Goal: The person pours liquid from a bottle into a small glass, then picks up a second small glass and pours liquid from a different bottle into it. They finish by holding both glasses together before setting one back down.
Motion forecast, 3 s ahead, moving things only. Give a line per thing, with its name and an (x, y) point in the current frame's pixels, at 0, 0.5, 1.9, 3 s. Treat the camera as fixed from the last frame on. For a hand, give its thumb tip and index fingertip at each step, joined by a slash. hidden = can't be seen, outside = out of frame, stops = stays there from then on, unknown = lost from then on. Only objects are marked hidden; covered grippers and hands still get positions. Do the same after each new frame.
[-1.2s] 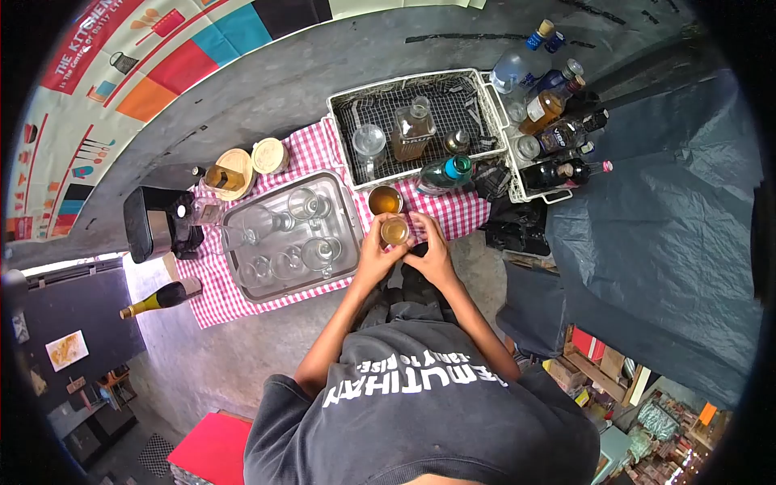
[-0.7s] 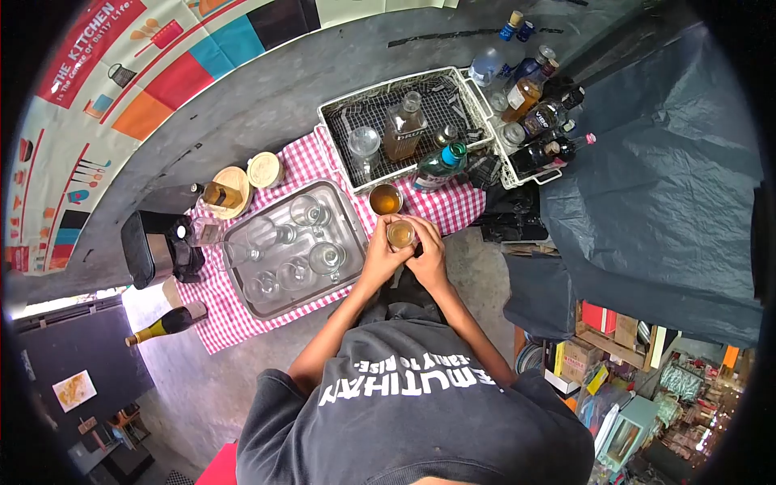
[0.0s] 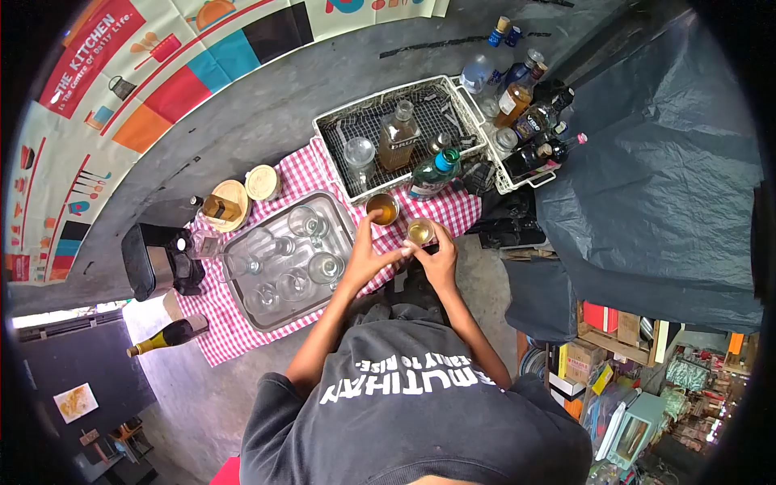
small clear shot glass: (420, 232) (432, 230) (430, 235) (426, 257)
metal cup of amber drink: (382, 210) (383, 211) (392, 225) (405, 255)
left hand: (409, 253)/(382, 212) (394, 228)/(370, 193) (406, 240)/(378, 207) (417, 279)/(406, 233)
right hand: (408, 243)/(424, 221) (420, 239)/(435, 220) (417, 247)/(432, 223) (413, 270)/(429, 243)

